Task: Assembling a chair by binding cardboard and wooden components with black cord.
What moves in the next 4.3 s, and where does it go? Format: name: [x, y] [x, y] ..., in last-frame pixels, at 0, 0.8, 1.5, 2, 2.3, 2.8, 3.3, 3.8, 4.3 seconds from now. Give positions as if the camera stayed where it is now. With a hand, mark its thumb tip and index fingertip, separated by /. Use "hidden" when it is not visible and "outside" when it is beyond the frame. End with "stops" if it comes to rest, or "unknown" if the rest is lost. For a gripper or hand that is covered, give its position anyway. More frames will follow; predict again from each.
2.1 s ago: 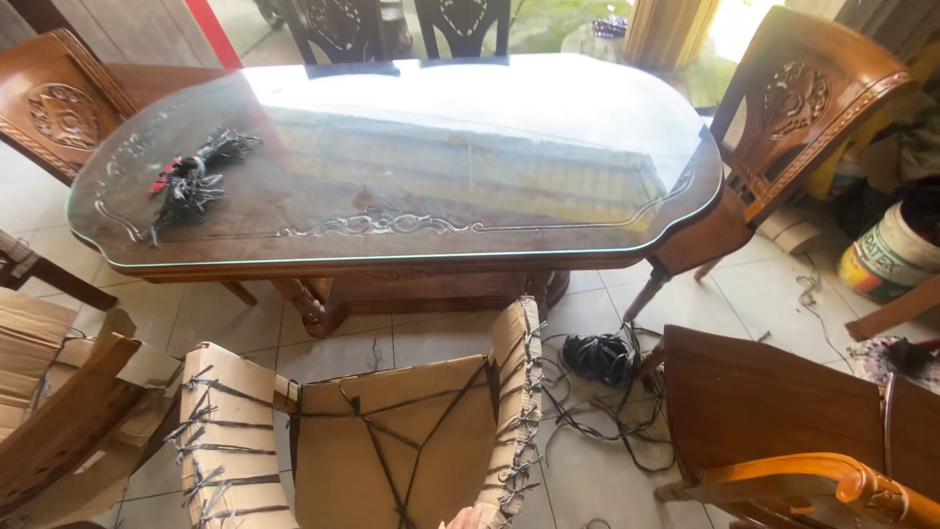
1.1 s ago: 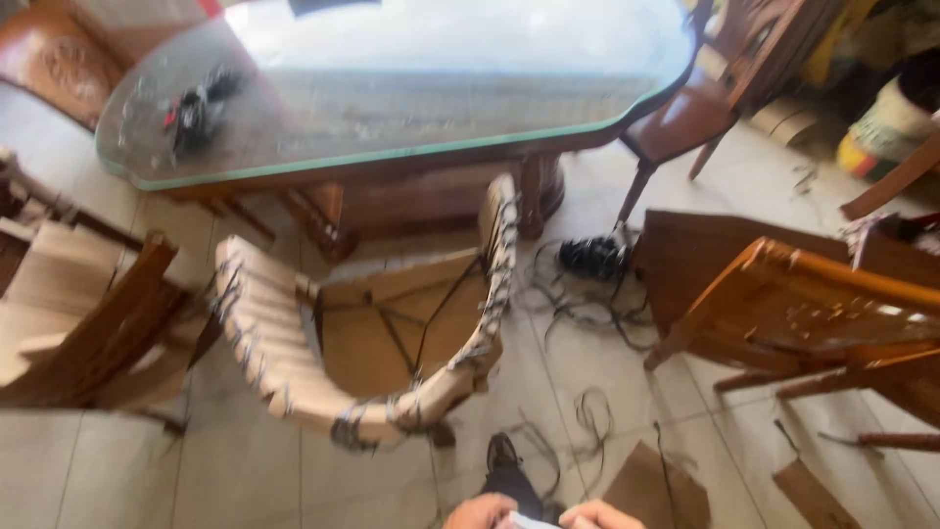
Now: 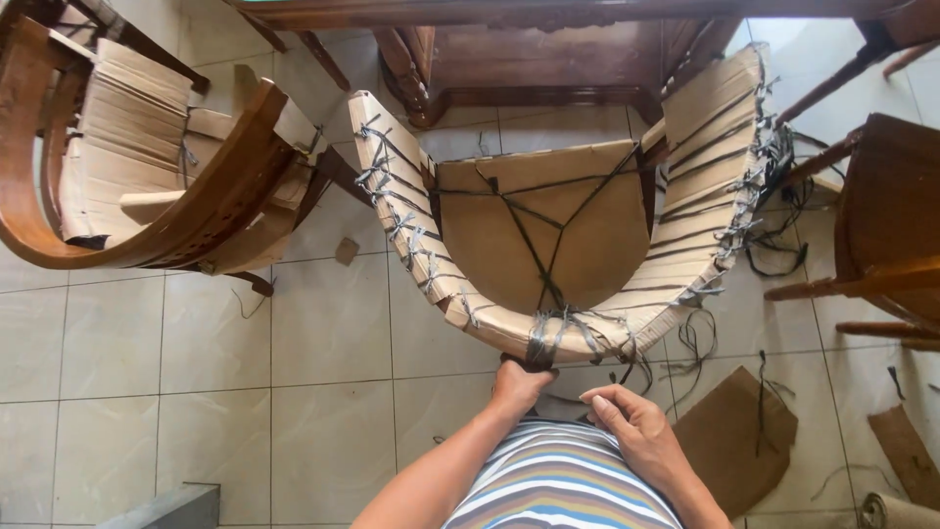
bundle of black cord strips: [539, 347] [537, 355] [553, 341] [555, 345] [556, 343] [547, 336] [417, 251] [409, 229] [415, 232]
single black cord strip: hidden hidden hidden hidden hidden hidden [583, 371] [609, 371] [685, 378]
left hand: [553, 375]/[540, 386] [555, 387]/[549, 390] [591, 369]/[584, 384] [592, 371]/[563, 380] [586, 370]/[575, 385] [539, 362]/[544, 381] [422, 267]/[426, 291] [398, 239]/[391, 236] [405, 245]/[397, 233]
right hand: [597, 403]/[582, 403] [620, 398]/[609, 388] [574, 397]/[582, 405] [605, 390]/[617, 373] [575, 409]/[572, 390] [625, 374]/[611, 360] [560, 390]/[571, 394] [591, 384]/[582, 397] [704, 409]/[680, 400]

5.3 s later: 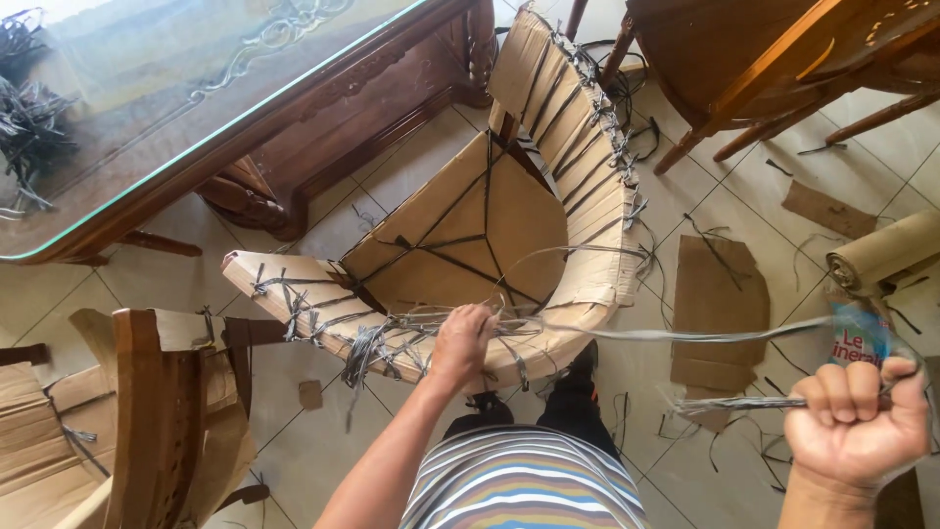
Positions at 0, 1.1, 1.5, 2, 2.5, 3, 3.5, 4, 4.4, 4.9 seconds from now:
single black cord strip: [764, 334] [550, 393] [558, 388] [570, 372] [693, 339] [671, 315] [499, 342] [548, 308] [545, 297] [531, 294]
left hand: [494, 319]/[493, 322] [497, 299]/[519, 324] [498, 300]/[525, 328] [550, 330]/[566, 324] [568, 313]/[547, 277] [433, 317]/[436, 315] [505, 334]/[494, 330] [511, 333]/[509, 333] [536, 289]/[541, 293] [502, 281]/[509, 287]
right hand: [914, 367]/[900, 374] [610, 431]/[604, 447] [638, 425]/[633, 415] [590, 382]/[573, 380] [720, 369]/[706, 367] [695, 330]/[684, 333] [616, 329]/[612, 325] [585, 329]/[582, 332] [584, 330]/[582, 337] [624, 331]/[620, 346]

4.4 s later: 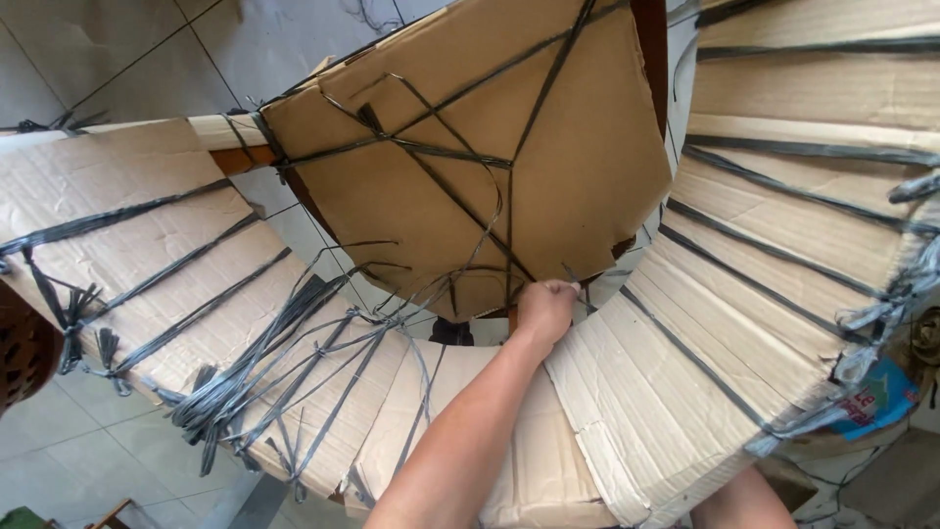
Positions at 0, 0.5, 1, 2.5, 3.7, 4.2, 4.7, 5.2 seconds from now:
single black cord strip: [582, 291] [564, 365] outside [689, 450] [695, 452] [710, 480] [689, 444] [689, 440]
left hand: [574, 292]/[579, 297] [522, 359]/[530, 365] outside/[721, 519] [688, 474]/[687, 477] [715, 453]/[698, 429] [698, 522]/[742, 500] [684, 448]/[658, 431] [664, 443]/[667, 428]
right hand: [614, 349]/[607, 355] [680, 449]/[661, 462] outside [710, 458]/[697, 421] [682, 446]/[673, 449] [711, 471]/[702, 478] [710, 459]/[694, 473] [705, 457]/[692, 466]

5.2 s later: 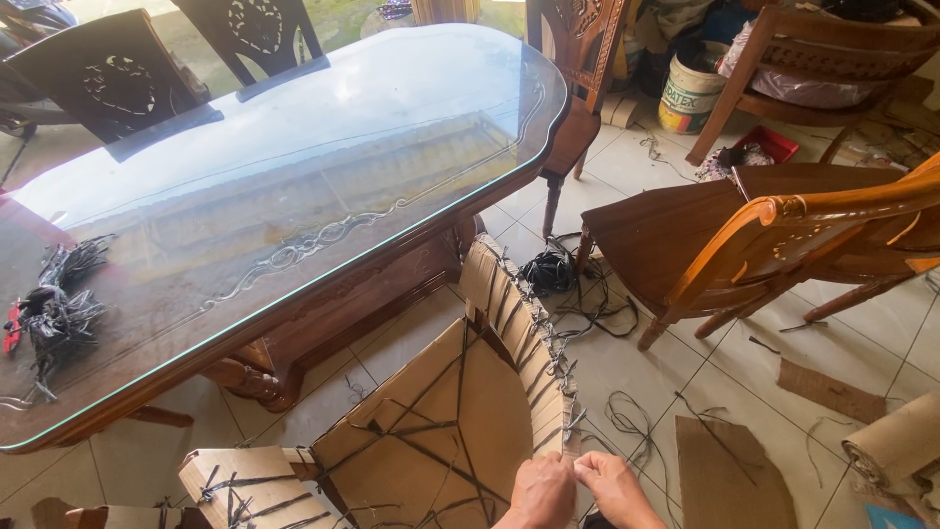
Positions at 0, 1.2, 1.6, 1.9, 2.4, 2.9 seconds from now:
single black cord strip: [571, 467] [583, 459] [571, 449] [569, 449] [566, 443] [560, 439]
left hand: [563, 479]/[563, 471] [570, 453]/[573, 456] [566, 465]/[571, 458] [571, 466]/[572, 458] [565, 451]/[564, 448] [561, 461]/[553, 424]
right hand: [579, 470]/[578, 482] [602, 460]/[603, 471] [579, 449]/[580, 457] [580, 438]/[568, 432] [574, 447]/[572, 450] [568, 453]/[566, 448]

